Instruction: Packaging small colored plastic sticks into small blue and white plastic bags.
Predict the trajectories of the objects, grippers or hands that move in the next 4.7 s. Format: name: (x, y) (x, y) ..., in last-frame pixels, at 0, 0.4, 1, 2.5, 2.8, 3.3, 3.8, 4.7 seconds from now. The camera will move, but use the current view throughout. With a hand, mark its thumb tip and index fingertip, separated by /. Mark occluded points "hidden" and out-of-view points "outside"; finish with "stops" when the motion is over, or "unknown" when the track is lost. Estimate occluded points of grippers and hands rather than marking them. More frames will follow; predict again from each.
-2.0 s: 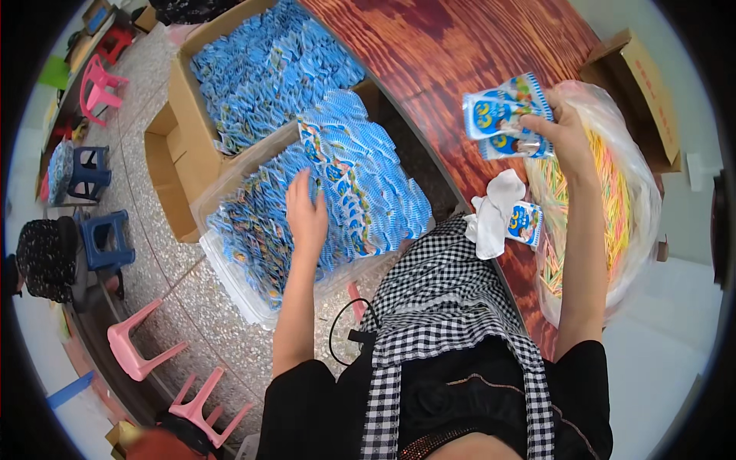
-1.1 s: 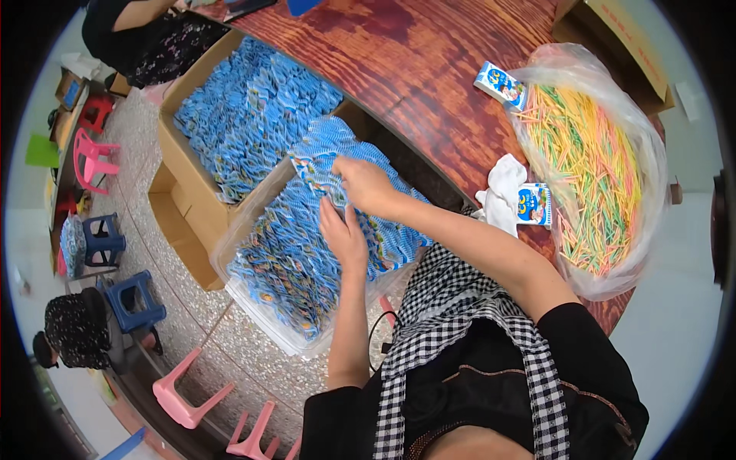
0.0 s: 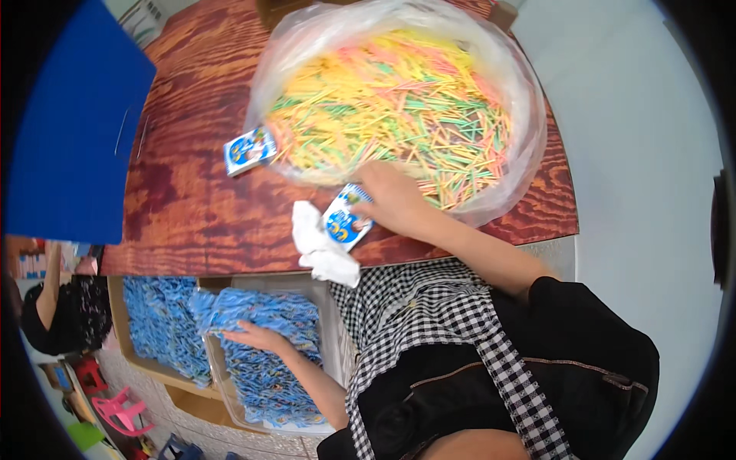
stack of flat blue and white bags: (347, 219) (354, 209) (373, 192) (407, 166) stops
small blue and white bag: hidden hidden (360, 208) (397, 213) (392, 198) (404, 152) (389, 135) (450, 149)
handful of colored sticks: hidden hidden hidden (446, 149) (449, 129) (438, 144) (447, 127) (450, 130)
left hand: (237, 323)/(222, 334) (295, 277)/(261, 266) (352, 221)/(342, 215) (387, 219)/(386, 220) (381, 201)/(384, 197) (392, 147)/(395, 137) (389, 136)/(401, 131) (427, 139)/(430, 132)
right hand: (353, 209)/(356, 185) (353, 195)/(362, 185) (370, 202)/(368, 195) (447, 152)/(449, 151) (442, 128)/(439, 137) (435, 140)/(435, 152) (435, 132)/(436, 139) (424, 162)/(414, 145)

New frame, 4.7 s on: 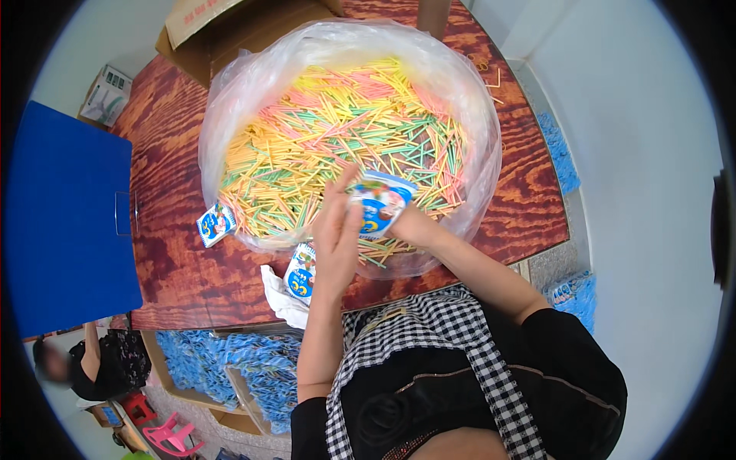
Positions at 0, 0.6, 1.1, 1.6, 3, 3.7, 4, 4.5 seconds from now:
small blue and white bag: (378, 204) (357, 220) (332, 230) (307, 234) (302, 253) (305, 256) (308, 255) (321, 257)
handful of colored sticks: (383, 174) (384, 178) (378, 207) (378, 220) hidden (381, 228) stops
left hand: (349, 202)/(355, 189) (351, 216)/(365, 211) (319, 236)/(328, 224) (298, 240)/(303, 230) (291, 247)/(300, 249) (292, 254)/(297, 250) (293, 252)/(298, 249) (307, 251)/(311, 247)
right hand: (365, 213)/(355, 192) (372, 179)/(370, 184) (362, 211)/(361, 211) (360, 229)/(359, 230) unknown

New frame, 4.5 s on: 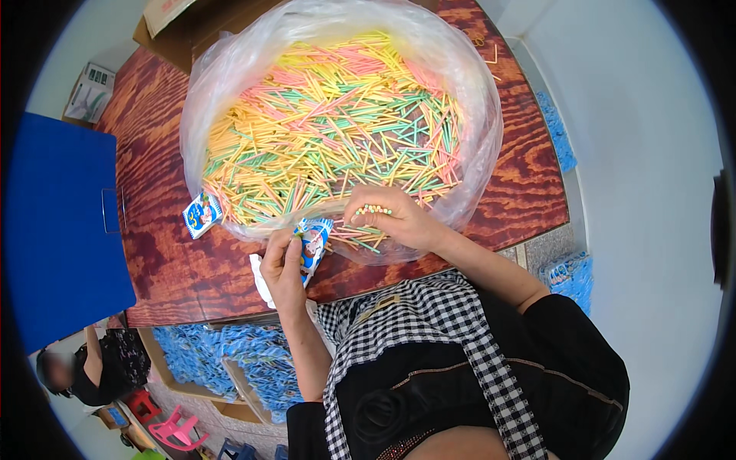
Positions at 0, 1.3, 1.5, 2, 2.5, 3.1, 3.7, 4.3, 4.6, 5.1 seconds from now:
small blue and white bag: (311, 244) (323, 244) (335, 244) (335, 241) (355, 236) (343, 252) (304, 241) (202, 227) stops
left hand: (295, 238)/(299, 234) (308, 238)/(311, 233) (320, 238)/(321, 233) (319, 240)/(319, 235) (342, 232)/(342, 223) (340, 227)/(343, 213) (298, 226)/(301, 218) (185, 220)/(192, 219) (201, 228)/(191, 227) (280, 254)/(271, 258)
right hand: (353, 221)/(350, 222) (353, 220)/(350, 219) (364, 236)/(355, 225) (372, 236)/(359, 220) (396, 241)/(367, 220) (313, 223)/(317, 204) (327, 231)/(312, 216) (364, 214)/(361, 208) (355, 232)/(356, 228) (315, 257)/(314, 240)

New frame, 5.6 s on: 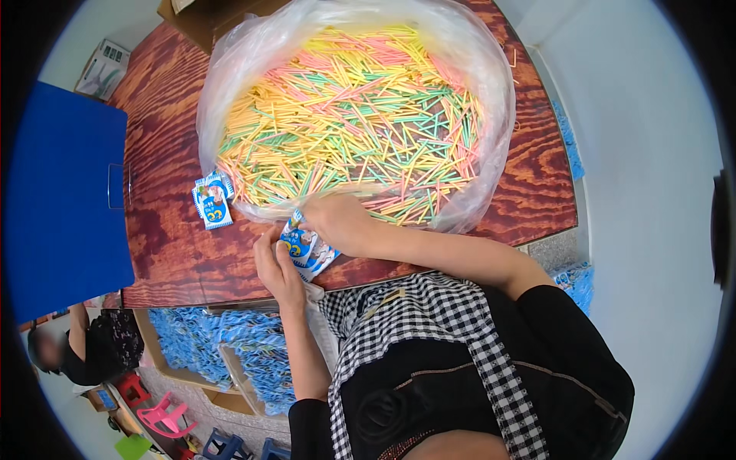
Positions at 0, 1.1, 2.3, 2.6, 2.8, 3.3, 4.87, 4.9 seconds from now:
small blue and white bag: (301, 239) (347, 224) (339, 206) (390, 189) (420, 201) (304, 216) (408, 240) (405, 241)
handful of colored sticks: hidden hidden (410, 137) (405, 149) (401, 157) (392, 179) (384, 200) (382, 199)
left hand: (285, 243)/(276, 229) (326, 232)/(325, 238) (323, 216)/(327, 206) (357, 187)/(362, 180) (398, 196)/(400, 194) (300, 225)/(309, 211) (379, 239)/(381, 232) (376, 240)/(378, 232)
right hand: (308, 232)/(309, 221) (358, 204)/(356, 200) (405, 148)/(403, 162) (389, 184)/(389, 192) (394, 182)/(379, 182) (384, 189)/(377, 196) (378, 212)/(363, 209) (379, 211)/(362, 207)

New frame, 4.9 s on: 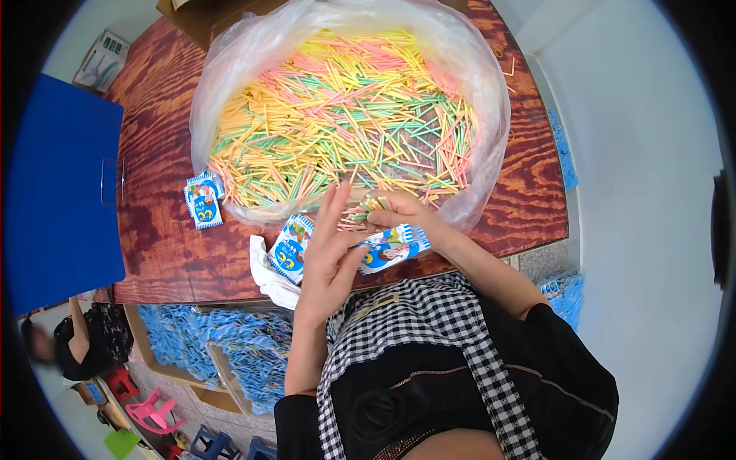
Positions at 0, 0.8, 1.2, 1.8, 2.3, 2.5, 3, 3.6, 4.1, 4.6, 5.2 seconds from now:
small blue and white bag: (392, 248) (304, 238) (303, 237) (303, 236) (304, 237) (304, 237) (305, 236) (304, 234) (338, 242) (341, 239) (336, 225)
handful of colored sticks: (371, 206) (374, 216) (373, 221) (372, 224) (372, 225) (372, 225) (372, 224) (371, 222) (376, 198) (366, 214) hidden
left hand: (363, 246)/(366, 239) (287, 245)/(292, 238) stops
right hand: (367, 217)/(351, 213) (367, 225)/(357, 224) (367, 231)/(359, 230) (367, 235)/(358, 234) (367, 236)/(359, 236) (367, 237)/(359, 238) (367, 237)/(359, 237) (365, 234)/(357, 235) (372, 212)/(358, 196) (374, 220)/(378, 209) (344, 221)/(341, 198)

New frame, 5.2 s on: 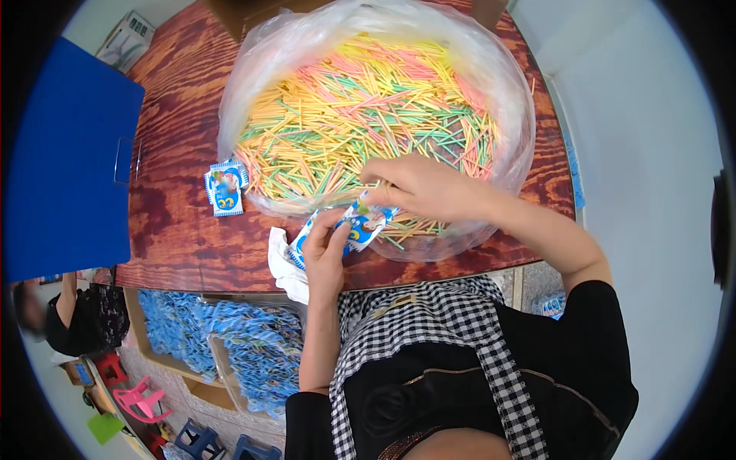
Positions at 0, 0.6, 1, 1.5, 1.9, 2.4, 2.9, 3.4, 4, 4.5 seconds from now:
small blue and white bag: (363, 223) (368, 213) (354, 222) (327, 241) (225, 187) (233, 195) stops
small blue and white bag: hidden hidden hidden hidden hidden (323, 243) (313, 243) (330, 234) (327, 221) (336, 224)
left hand: (348, 226)/(349, 215) (352, 218)/(351, 205) (352, 223)/(355, 209) (297, 224)/(302, 221) (208, 181)/(205, 180) (305, 234)/(295, 228) (298, 239)/(287, 220) (319, 242)/(315, 246) (313, 228)/(320, 228) (322, 228)/(327, 228)
right hand: (374, 218)/(371, 196) (361, 193)/(345, 178) (373, 213)/(357, 203) (343, 245)/(330, 229) (385, 214)/(380, 203) (371, 227)/(374, 220) (323, 225)/(325, 217) (343, 223)/(345, 220) (394, 240)/(397, 215) (391, 227)/(391, 216)

